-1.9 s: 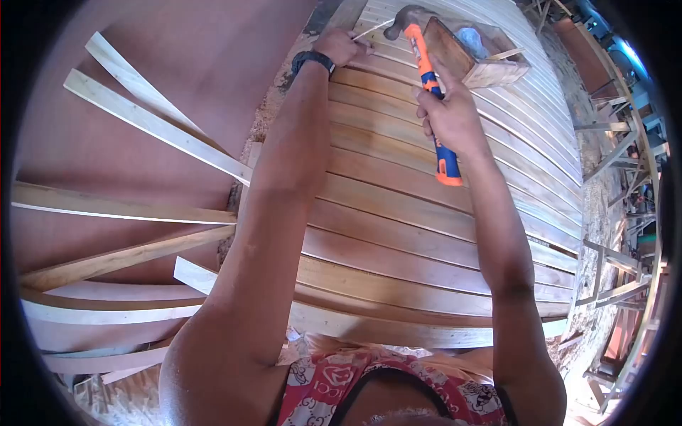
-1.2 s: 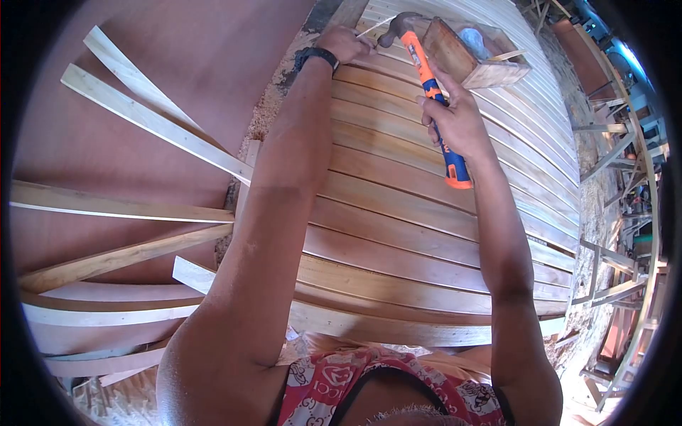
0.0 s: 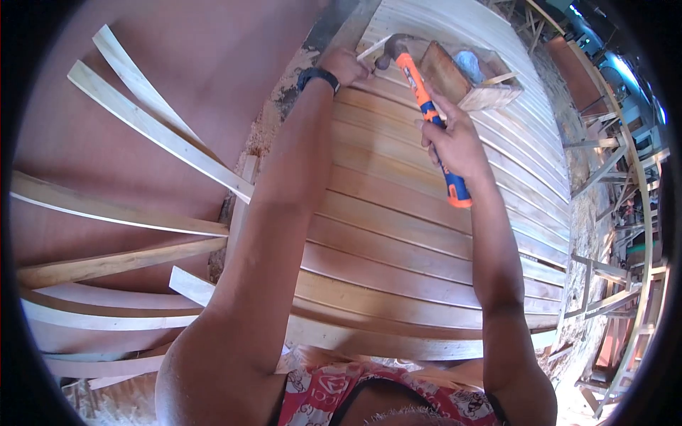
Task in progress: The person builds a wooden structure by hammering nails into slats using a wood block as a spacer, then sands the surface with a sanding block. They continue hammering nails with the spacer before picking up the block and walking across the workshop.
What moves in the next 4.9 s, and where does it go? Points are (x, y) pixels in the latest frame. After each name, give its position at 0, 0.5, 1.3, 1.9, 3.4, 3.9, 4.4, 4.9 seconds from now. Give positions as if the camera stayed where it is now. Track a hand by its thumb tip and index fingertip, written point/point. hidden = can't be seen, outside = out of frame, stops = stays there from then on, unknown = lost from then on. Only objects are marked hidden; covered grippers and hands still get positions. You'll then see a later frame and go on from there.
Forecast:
orange and blue claw hammer: (428, 111) (425, 109) (426, 101) (431, 102) (430, 138) (430, 138) (430, 138) (434, 118)
small pale wood spacer block: (373, 49) (368, 52) (350, 43) (345, 32) (356, 44) stops
left hand: (372, 74)/(364, 69) (371, 77)/(365, 73) (347, 78)/(330, 61) (352, 64)/(334, 57) (360, 51)/(357, 45) (360, 59)/(354, 53) (353, 87)/(345, 62) (354, 88)/(349, 66)
right hand: (422, 125)/(426, 89) (421, 126)/(422, 88) (422, 108)/(432, 73) (421, 117)/(430, 84) (401, 93)/(396, 74) (394, 87)/(393, 64) (397, 92)/(398, 72) (418, 104)/(415, 102)

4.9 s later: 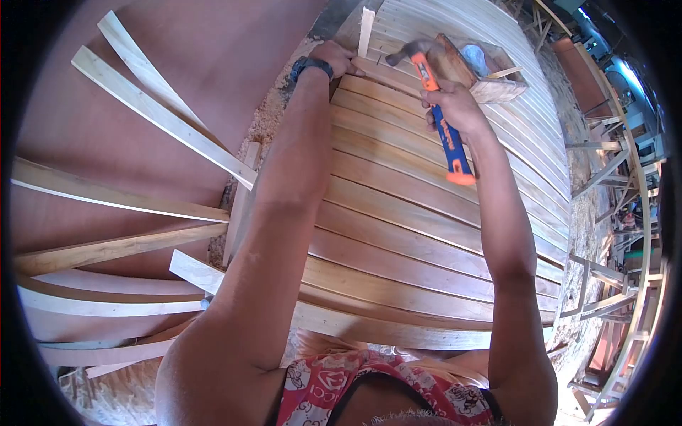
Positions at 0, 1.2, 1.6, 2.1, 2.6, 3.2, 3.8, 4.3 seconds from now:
orange and blue claw hammer: (439, 108) (428, 102) (433, 94) (452, 80) (434, 107) (497, 290) (485, 296) (485, 296)
small pale wood spacer block: (365, 32) (365, 32) (365, 32) (365, 32) (365, 32) outside (561, 249) (598, 249)
left hand: (359, 77)/(356, 55) (363, 75)/(358, 57) (359, 75)/(351, 56) (362, 74)/(356, 57) (360, 78)/(356, 57) (334, 1)/(334, 0) (542, 244)/(541, 236) (534, 209)/(535, 185)
right hand: (424, 94)/(420, 92) (416, 90)/(414, 64) (418, 84)/(413, 56) (435, 64)/(448, 34) (420, 88)/(420, 58) (488, 298)/(505, 261) (547, 262)/(554, 241) (592, 245)/(593, 240)

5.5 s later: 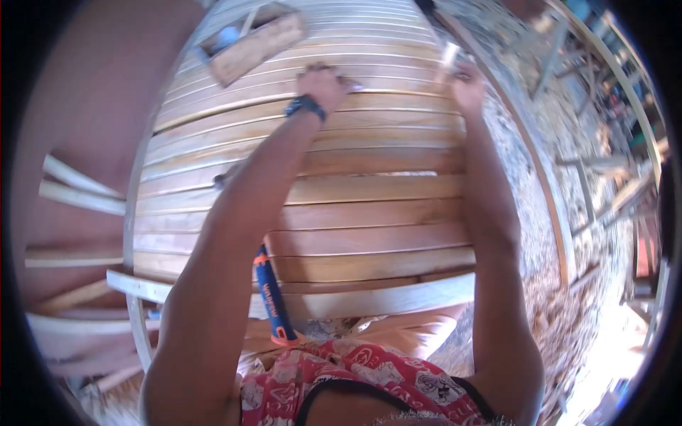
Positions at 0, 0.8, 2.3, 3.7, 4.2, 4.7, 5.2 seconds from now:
orange and blue claw hammer: (260, 256) (260, 256) (289, 236) (522, 160) (504, 133) (496, 137) (498, 139)
left hand: (360, 88)/(339, 81) (232, 40)/(225, 41) (201, 47)/(200, 45) (446, 84)/(442, 81) (447, 87)/(442, 85) (443, 85)/(443, 86) (444, 88)/(438, 82)
right hand: (450, 70)/(457, 65) (283, 240)/(292, 211) (297, 245)/(293, 231) (509, 184)/(525, 154) (496, 149)/(510, 113) (489, 153)/(496, 119) (491, 156)/(497, 121)

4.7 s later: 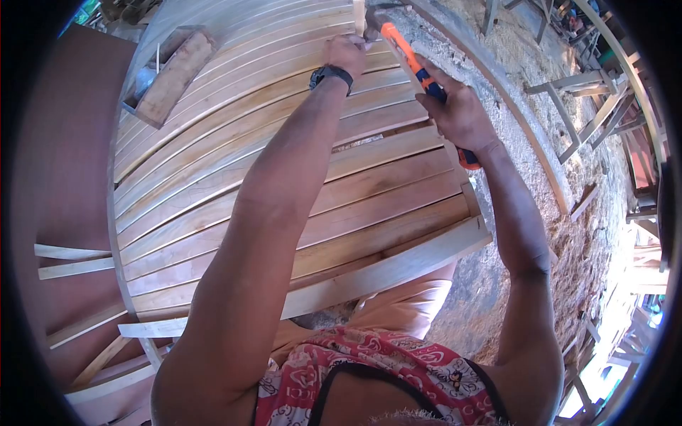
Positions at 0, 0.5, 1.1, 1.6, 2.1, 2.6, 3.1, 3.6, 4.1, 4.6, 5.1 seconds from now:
orange and blue claw hammer: (425, 80) (429, 81) (440, 73) (431, 75) (441, 112) (436, 81) (425, 69) (445, 44) (418, 86) (428, 89) (431, 88)
small pale wood spacer block: (359, 17) (359, 17) (359, 17) (359, 17) (359, 17) (359, 17) (359, 17) (359, 17) (359, 17) (359, 17) (343, 23)
left hand: (365, 43)/(366, 44) (367, 45)/(360, 42) (373, 45)/(362, 42) (373, 46)/(366, 45) (313, 68)/(300, 54) (315, 64)/(305, 57) (317, 67)/(306, 62) (318, 66)/(305, 61) (316, 66)/(305, 60) (322, 63)/(309, 57) (351, 28)/(350, 29)
right hand: (424, 99)/(423, 60) (426, 101)/(424, 62) (434, 91)/(437, 54) (432, 95)/(426, 57) (434, 131)/(443, 98) (433, 100)/(437, 60) (427, 86)/(422, 49) (431, 63)/(438, 22) (420, 99)/(417, 67) (420, 101)/(430, 72) (425, 101)/(438, 70)

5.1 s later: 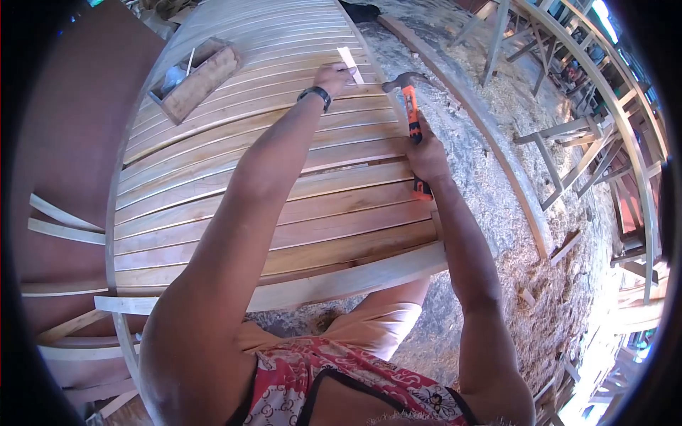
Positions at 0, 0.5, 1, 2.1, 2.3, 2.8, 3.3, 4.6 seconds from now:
orange and blue claw hammer: (415, 128) (415, 129) (377, 209) (371, 212) (371, 212) (371, 212) (371, 212) hidden
small pale wood spacer block: (351, 65) (327, 74) (360, 75) (371, 75) (373, 74) (211, 82) (119, 133) (118, 137)
left hand: (357, 70)/(355, 70) (331, 77)/(334, 74) (365, 78)/(361, 78) (322, 104)/(315, 93) (234, 133)/(228, 123) (160, 157)/(146, 150) (157, 156)/(142, 145) (156, 153)/(142, 145)
right hand: (407, 138)/(422, 113) (404, 144)/(417, 119) (376, 232)/(375, 208) (378, 86)/(377, 76) (373, 87)/(371, 80) (220, 86)/(217, 78) (124, 135)/(124, 130) (177, 87)/(184, 79)

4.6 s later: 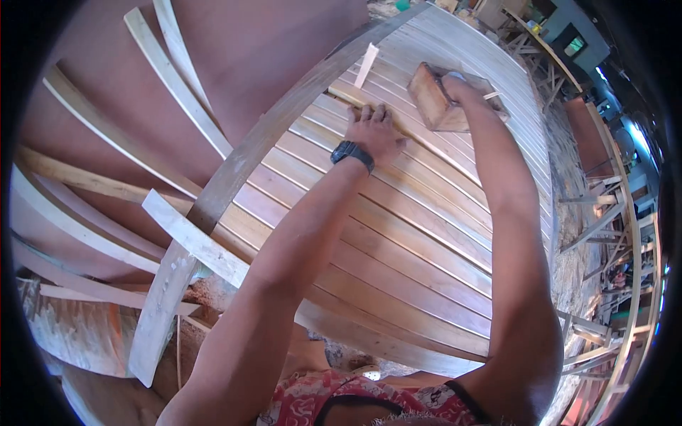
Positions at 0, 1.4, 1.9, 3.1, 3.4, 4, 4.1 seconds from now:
orange and blue claw hammer: hidden hidden hidden (525, 321) (555, 262) (386, 123) (380, 117)
small metal nail: hidden hidden (454, 97) (337, 78) stops
left hand: (407, 139)/(386, 107) (407, 141)/(388, 108) (430, 120)/(425, 105) (336, 78)/(332, 74) stops
right hand: (438, 88)/(442, 86) (445, 82)/(450, 81) (465, 92)/(462, 87) (522, 315)/(522, 315) (561, 256)/(557, 233) (384, 138)/(390, 95) (375, 132)/(379, 91)

